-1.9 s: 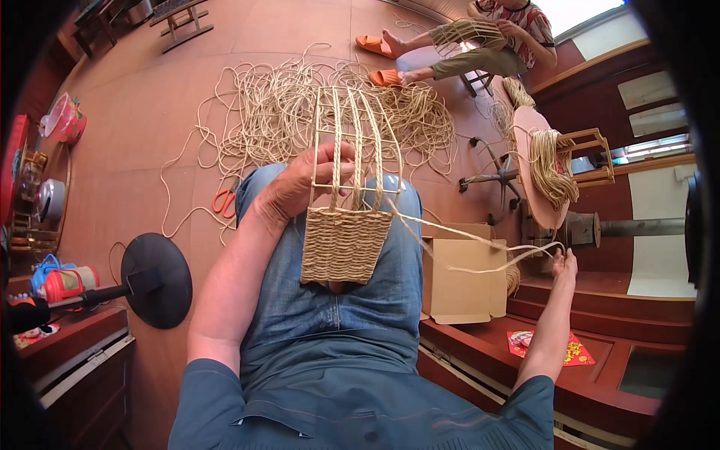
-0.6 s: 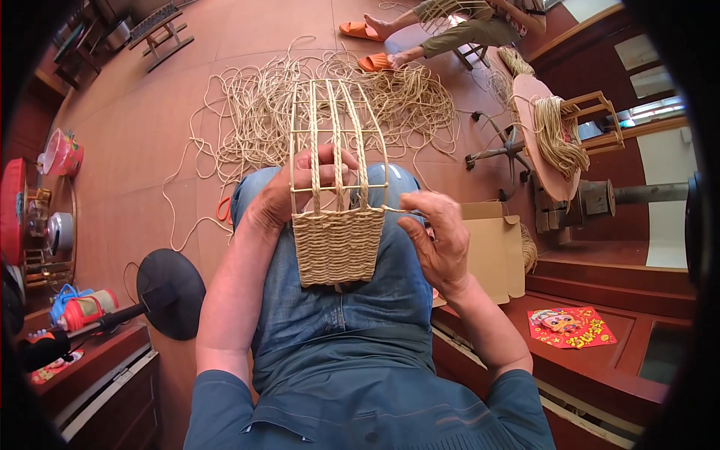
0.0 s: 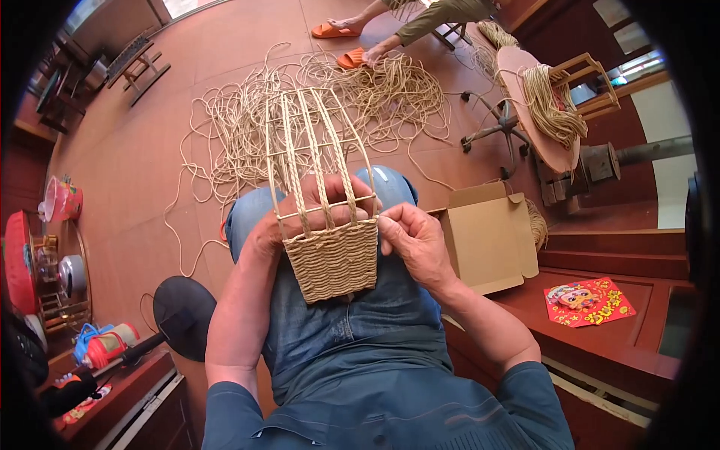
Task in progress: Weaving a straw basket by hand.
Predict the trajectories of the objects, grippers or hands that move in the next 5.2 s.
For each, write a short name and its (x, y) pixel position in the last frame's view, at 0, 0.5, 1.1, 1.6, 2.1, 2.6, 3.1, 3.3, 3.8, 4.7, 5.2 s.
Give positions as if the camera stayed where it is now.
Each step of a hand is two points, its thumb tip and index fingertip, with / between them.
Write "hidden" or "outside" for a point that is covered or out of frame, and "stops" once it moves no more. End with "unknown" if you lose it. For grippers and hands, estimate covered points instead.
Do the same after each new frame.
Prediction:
partly woven straw basket: (327, 219) (329, 221) (323, 220) (320, 217) (332, 211) (350, 219) (336, 220) (323, 224) (318, 219) (322, 247) (323, 216)
straw weaving cord: (379, 218) (382, 229) (380, 247) (408, 237) (433, 228) (422, 228) (307, 220) (304, 227) (276, 199) (405, 255) (344, 122)
left hand: (361, 211)/(369, 201) (359, 213)/(371, 220) (336, 214)/(340, 208) (261, 214)/(264, 207) (332, 210)/(352, 186) (333, 212)/(353, 196) (302, 246)/(316, 234) (281, 249)/(294, 231) (237, 230)/(246, 207) (401, 141)/(401, 117) (310, 231)/(305, 193)
right hand: (381, 218)/(377, 224) (365, 230)/(368, 242) (372, 221)/(366, 187) (365, 214)/(361, 175) (334, 206)/(332, 170) (334, 210)/(337, 180) (346, 231)/(350, 216) (352, 238)/(345, 222) (352, 235)/(338, 217) (328, 241)/(331, 201) (331, 240)/(329, 203)

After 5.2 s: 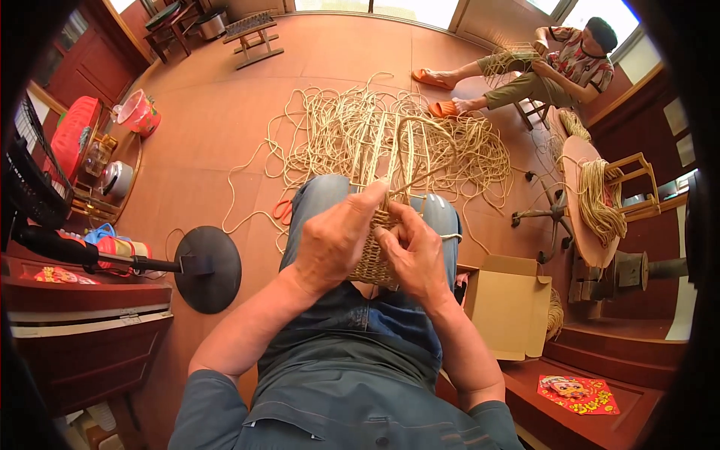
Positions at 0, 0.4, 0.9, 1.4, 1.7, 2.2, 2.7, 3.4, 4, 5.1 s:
partly woven straw basket: (382, 208) (384, 207) (381, 208) (374, 213) (375, 208) (371, 225) (377, 209) (382, 209) (377, 211) (373, 208)
straw weaving cord: (425, 141) (424, 135) (431, 144) (348, 189) (314, 166) (420, 171) (368, 162) (382, 178) (376, 178) (335, 207)
left hand: (368, 215)/(380, 179) (381, 218)/(391, 165) (379, 216)/(391, 171) (333, 200)/(335, 176) (272, 141)/(275, 124) (427, 145)/(429, 137) (342, 192)/(348, 172) (362, 230)/(374, 209) (358, 207)/(362, 205) (328, 214)/(329, 214)
right hand: (380, 233)/(389, 204) (387, 238)/(387, 205) (387, 240)/(390, 205) (380, 229)/(376, 201) (367, 234)/(360, 202) (363, 238)/(367, 200) (368, 230)/(370, 205) (378, 229)/(375, 209) (376, 229)/(374, 206) (362, 223)/(356, 200)

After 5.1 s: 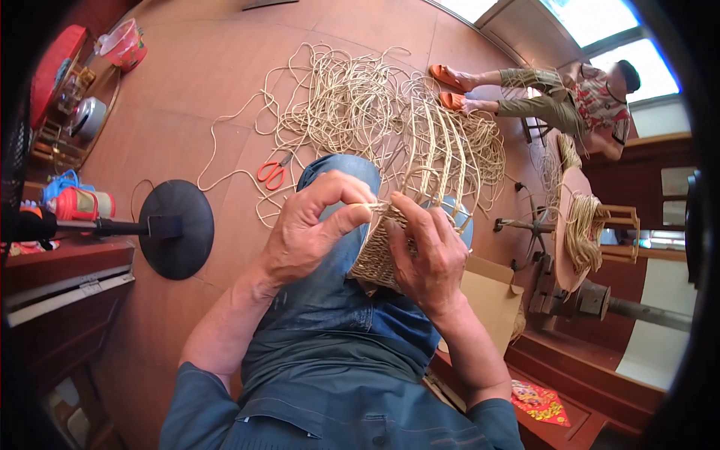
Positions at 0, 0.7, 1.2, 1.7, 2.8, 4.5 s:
straw weaving cord: (377, 206) (333, 186) (329, 180) (327, 182) (323, 190) (400, 250)
left hand: (369, 213)/(366, 211) (270, 164)/(277, 188) (300, 164)/(300, 144) (322, 196)/(316, 198) (307, 194)/(301, 194) (391, 273)/(379, 265)
right hand: (394, 224)/(397, 199) (429, 241)/(437, 232) (419, 247)/(431, 239) (417, 247)/(429, 239) (415, 245)/(428, 238) (386, 239)/(399, 213)

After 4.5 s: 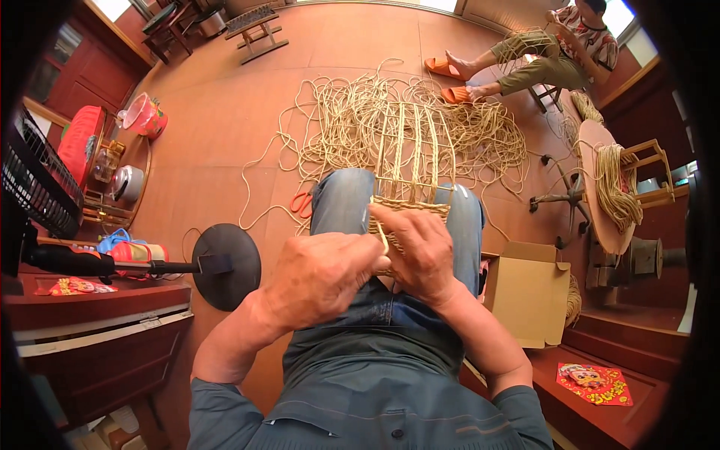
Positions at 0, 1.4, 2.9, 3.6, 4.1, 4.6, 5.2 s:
straw weaving cord: (382, 236) (362, 184) (351, 194) (349, 198) (421, 204) (406, 181) (413, 184)
left hand: (378, 258)/(367, 253) (391, 221)/(386, 195) (403, 205)/(393, 197) (397, 209)/(395, 205) (410, 231)/(412, 208) (401, 200)/(405, 195) (402, 203)/(415, 197)
right hand: (382, 233)/(382, 207) (455, 190)/(464, 165) (419, 208)/(404, 163) (423, 218)/(416, 172) (437, 209)/(426, 179) (432, 210)/(424, 185) (419, 209)/(412, 173)

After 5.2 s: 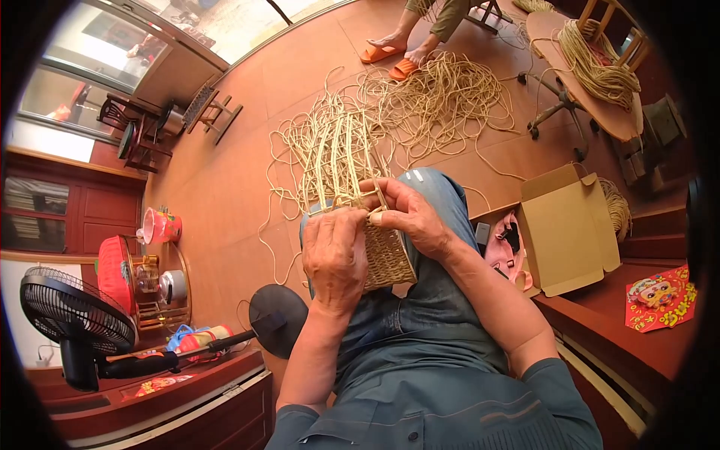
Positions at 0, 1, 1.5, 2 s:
straw weaving cord: (354, 201) (374, 198) (381, 199) (388, 200)
left hand: (355, 222)/(359, 213) (365, 208)/(368, 202) (381, 209)/(377, 199) (425, 233)/(435, 211)
right hand: (375, 219)/(360, 187) (381, 222)/(368, 172) (381, 219)/(374, 171) (425, 202)/(419, 205)

